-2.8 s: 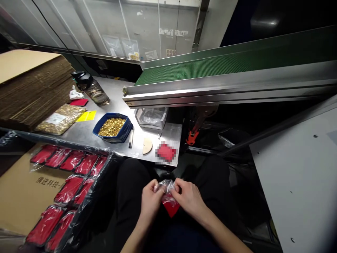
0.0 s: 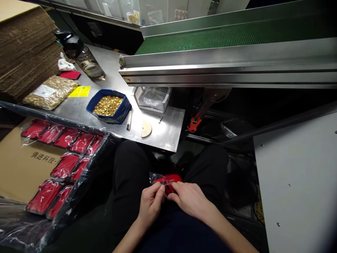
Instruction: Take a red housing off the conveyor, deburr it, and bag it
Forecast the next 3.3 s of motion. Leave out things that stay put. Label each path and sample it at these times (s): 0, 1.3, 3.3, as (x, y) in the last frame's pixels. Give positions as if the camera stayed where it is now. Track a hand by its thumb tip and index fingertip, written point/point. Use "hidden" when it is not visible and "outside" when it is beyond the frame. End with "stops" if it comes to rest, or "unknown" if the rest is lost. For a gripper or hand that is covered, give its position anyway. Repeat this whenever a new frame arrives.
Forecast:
red plastic housing: (166, 186) (144, 203) (6, 132)
clear plastic bag: (160, 181) (143, 209) (5, 132)
left hand: (163, 186)/(162, 200) (141, 217)/(155, 182) (22, 131)/(23, 129)
right hand: (170, 196)/(173, 192) (173, 180)/(174, 166) unknown

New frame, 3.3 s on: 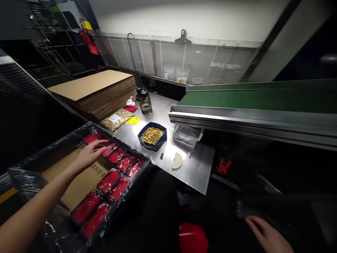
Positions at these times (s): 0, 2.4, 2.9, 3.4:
left hand: (110, 145)/(107, 143) (207, 188)/(213, 181) (207, 173)/(209, 173) (194, 134)/(194, 136)

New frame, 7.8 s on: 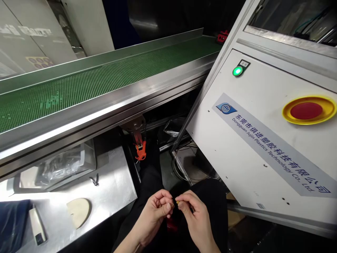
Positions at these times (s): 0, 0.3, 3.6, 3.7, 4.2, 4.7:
right hand: (179, 202)/(175, 204) (177, 202)/(174, 204) outside outside outside unknown

